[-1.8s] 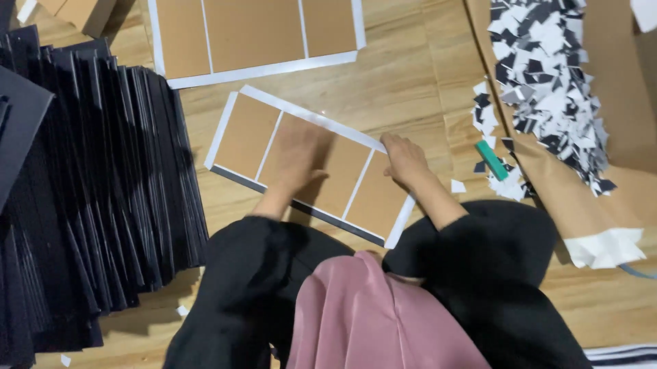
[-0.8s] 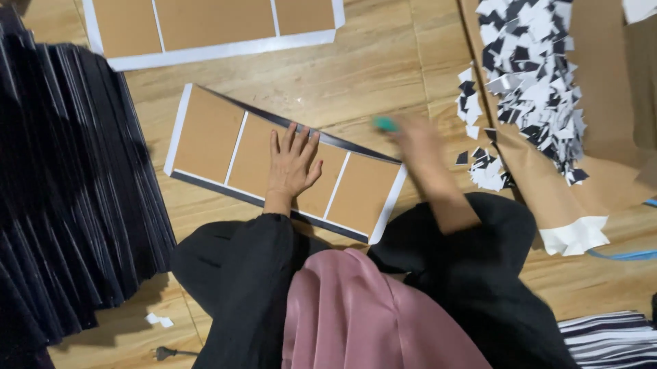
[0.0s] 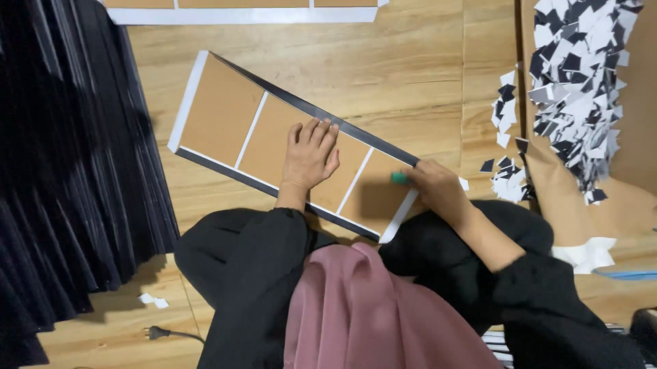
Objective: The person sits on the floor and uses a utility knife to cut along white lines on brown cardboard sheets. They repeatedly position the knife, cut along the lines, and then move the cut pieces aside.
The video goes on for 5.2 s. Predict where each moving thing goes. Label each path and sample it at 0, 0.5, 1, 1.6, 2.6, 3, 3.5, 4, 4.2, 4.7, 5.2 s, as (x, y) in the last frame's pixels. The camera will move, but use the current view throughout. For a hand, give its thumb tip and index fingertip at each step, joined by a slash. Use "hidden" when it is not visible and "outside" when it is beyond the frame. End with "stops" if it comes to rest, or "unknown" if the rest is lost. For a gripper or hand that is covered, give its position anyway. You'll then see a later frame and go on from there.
cardboard panel with black cover and folded edges: (296, 149) (293, 155) (283, 152) (268, 148) (289, 151) (303, 158) (301, 152) (279, 148) stops
small green tool: (401, 177) (350, 154) (291, 116) (212, 55) (300, 104) (450, 139) (443, 159) (443, 159) (411, 168) (442, 99) (399, 149)
left hand: (338, 151)/(336, 128) (306, 120)/(301, 84) (256, 109)/(252, 81) (242, 105)/(244, 92) (249, 113)/(250, 88) (340, 185)/(358, 129) (328, 139)/(310, 95) (380, 131)/(404, 124) (363, 170)/(401, 129) (378, 163)/(394, 129) (378, 161)/(385, 126)
right hand: (409, 179)/(408, 177) (355, 160)/(359, 153) (300, 122)/(301, 115) (223, 78)/(223, 57) (311, 120)/(312, 111) (460, 146)/(458, 132) (388, 166)/(403, 151) (388, 162)/(400, 137) (410, 174)/(409, 158) (434, 112)/(442, 93) (403, 159)/(409, 154)

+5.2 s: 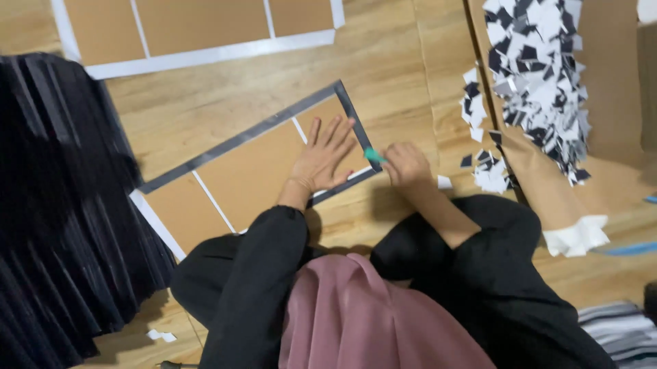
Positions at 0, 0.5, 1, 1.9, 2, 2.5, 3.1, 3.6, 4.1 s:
cardboard panel with black cover and folded edges: (257, 172) (256, 176) (255, 166) (242, 109) (257, 133) (266, 162) (261, 170) stops
small green tool: (375, 156) (335, 84) (380, 197) (478, 150) (478, 150) (478, 150) (355, 95) (372, 189) (360, 148)
left hand: (355, 171)/(357, 136) (352, 172)/(352, 136) (360, 177)/(374, 135) (70, 140)/(45, 153) (139, 167)/(127, 175) (349, 178)/(400, 139) (359, 174)/(368, 147) (355, 161)/(362, 128) (349, 150)/(351, 115)
right hand: (378, 166)/(385, 159) (336, 93)/(340, 81) (384, 206)/(386, 197) (505, 156)/(420, 126) (398, 159)/(398, 140) (377, 173)/(375, 147) (359, 107)/(358, 90) (385, 201)/(383, 195) (360, 142)/(365, 148)

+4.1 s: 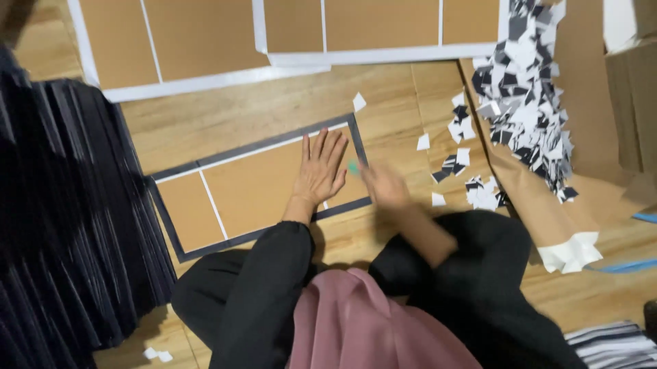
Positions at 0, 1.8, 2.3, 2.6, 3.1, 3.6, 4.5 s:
cardboard panel with black cover and folded edges: (262, 187) outside outside stops
small green tool: (355, 168) hidden (434, 206) stops
cardboard panel with white paper border: (203, 39) (203, 39) (203, 39) (203, 39) (203, 39) (218, 19) (259, 118)
cardboard panel with white paper border: (382, 25) (382, 25) (382, 25) (382, 25) outside outside (407, 47)
left hand: (345, 170)/(347, 137) outside unknown
right hand: (355, 163)/(360, 168) outside (251, 119)/(253, 89) (284, 116)/(287, 89) (363, 47)/(353, 32) (392, 36)/(391, 25) (384, 143)/(401, 110)

